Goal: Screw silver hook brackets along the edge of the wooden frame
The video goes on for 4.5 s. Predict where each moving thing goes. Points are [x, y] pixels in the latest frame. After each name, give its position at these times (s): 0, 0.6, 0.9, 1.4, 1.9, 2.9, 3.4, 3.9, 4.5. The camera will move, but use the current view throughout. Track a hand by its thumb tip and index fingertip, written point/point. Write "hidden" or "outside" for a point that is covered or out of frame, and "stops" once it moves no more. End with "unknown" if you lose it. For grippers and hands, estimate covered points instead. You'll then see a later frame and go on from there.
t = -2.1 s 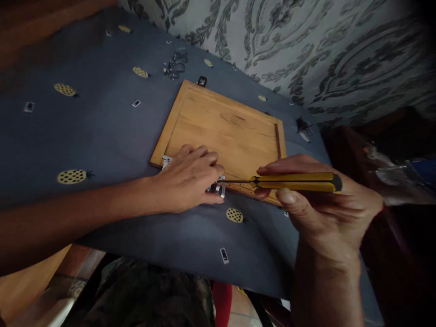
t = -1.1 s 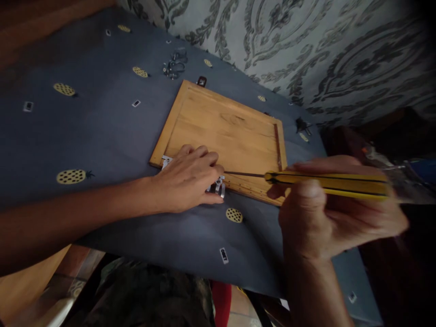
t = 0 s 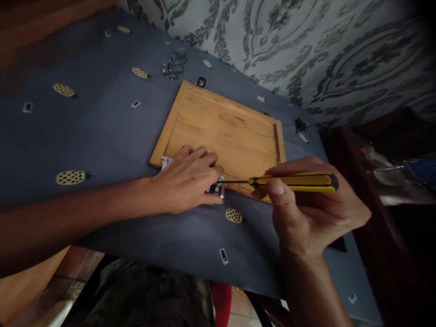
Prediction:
yellow and black screwdriver: [278, 183] [276, 181] [273, 180] [274, 180] [310, 175] [274, 174] [316, 176] [280, 176] [275, 176]
right hand: [262, 178]/[268, 176] [260, 183]/[266, 176] [253, 183]/[260, 177] [252, 183]/[260, 176] [299, 169]/[296, 164] [252, 173]/[261, 171] [308, 170]/[298, 173] [269, 171]/[273, 171] [258, 178]/[261, 172]

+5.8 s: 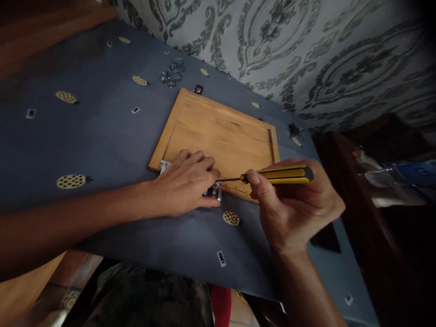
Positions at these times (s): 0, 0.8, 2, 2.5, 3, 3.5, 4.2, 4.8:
yellow and black screwdriver: [266, 177] [306, 179] [267, 174] [268, 175] [295, 175] [277, 157] [241, 146] [238, 144]
left hand: [216, 202]/[208, 184] [215, 202]/[208, 185] [215, 202]/[209, 184] [215, 204]/[207, 187] [226, 160]/[221, 152] [158, 85]/[157, 90] [153, 100]/[153, 101] [147, 106]/[144, 100]
right hand: [242, 168]/[259, 181] [297, 164]/[292, 187] [252, 170]/[259, 182] [245, 169]/[258, 181] [281, 163]/[284, 181] [284, 148]/[279, 154] [255, 151]/[265, 145] [267, 152]/[263, 146]

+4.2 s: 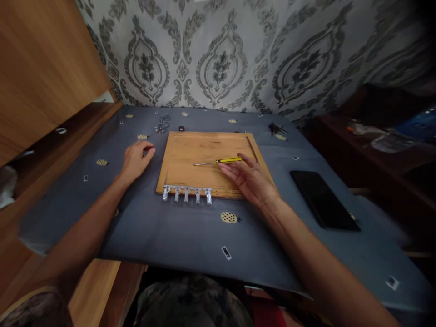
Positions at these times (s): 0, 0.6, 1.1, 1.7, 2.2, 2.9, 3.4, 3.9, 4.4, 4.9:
silver hook bracket: hidden hidden hidden [162, 130] [162, 130] [160, 129] [159, 133] [159, 143] [159, 136] [208, 158]
left hand: [153, 150]/[154, 150] [151, 153]/[149, 150] [150, 153]/[148, 147] [158, 133]/[155, 129] [158, 132]/[155, 128] [157, 128]/[154, 124] [154, 133]/[153, 131] [156, 147]/[154, 142] [153, 137]/[154, 143] [191, 156]/[194, 163]
right hand: [229, 163]/[236, 156] [230, 162]/[232, 158] [231, 163]/[227, 164] [226, 165]/[223, 167] [225, 165]/[222, 168] [224, 166]/[222, 168] [223, 167]/[221, 168] [223, 166]/[221, 170] [223, 166]/[220, 169] [223, 171]/[221, 164]

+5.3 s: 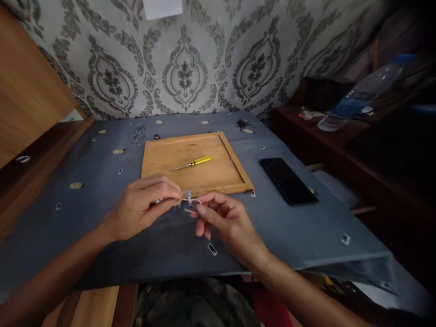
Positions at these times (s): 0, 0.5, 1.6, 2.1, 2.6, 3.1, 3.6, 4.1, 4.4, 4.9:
silver hook bracket: [189, 204] [186, 222] [201, 199] stops
left hand: [179, 199]/[180, 204] [182, 207]/[185, 207] [203, 216]/[196, 193] [202, 209]/[199, 195] [202, 203]/[199, 194] [200, 206]/[198, 195] [200, 206]/[199, 196] [204, 214]/[195, 191] [203, 216]/[195, 196] [201, 212]/[194, 195]
right hand: [195, 205]/[195, 204] [189, 241]/[181, 242] [198, 203]/[199, 207] [198, 202]/[197, 208] [201, 202]/[198, 210] [210, 200]/[202, 199] stops

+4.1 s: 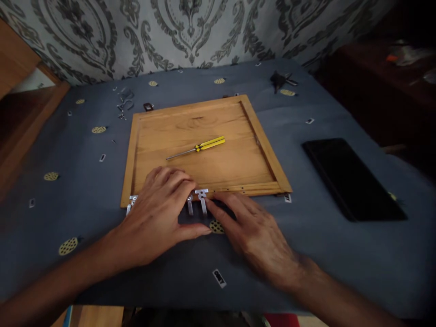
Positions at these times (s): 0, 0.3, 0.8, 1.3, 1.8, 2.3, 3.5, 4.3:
left hand: [208, 226]/[197, 193] [207, 227]/[197, 199] [204, 222]/[194, 198] [205, 215]/[193, 198] [204, 212]/[197, 199] [205, 212]/[198, 198] [167, 173]/[170, 164] [149, 167]/[153, 165]
right hand: [223, 211]/[205, 203] [225, 211]/[205, 202] [223, 210]/[206, 203] [221, 211]/[205, 203] [222, 211]/[204, 202] [227, 208]/[212, 200] [220, 210]/[203, 202] [205, 212]/[202, 202]

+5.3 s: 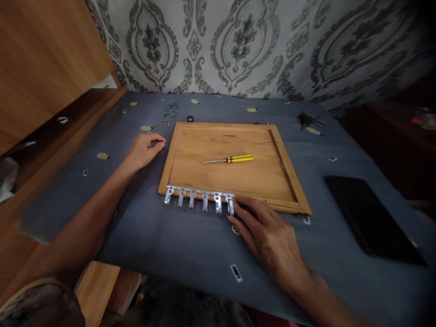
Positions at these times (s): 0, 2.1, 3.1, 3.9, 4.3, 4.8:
left hand: [163, 144]/[167, 145] [158, 141]/[156, 137] [229, 188]/[221, 189] [233, 193]/[223, 193] stops
right hand: [234, 213]/[230, 207] [243, 214]/[229, 204] [230, 213]/[230, 205] stops

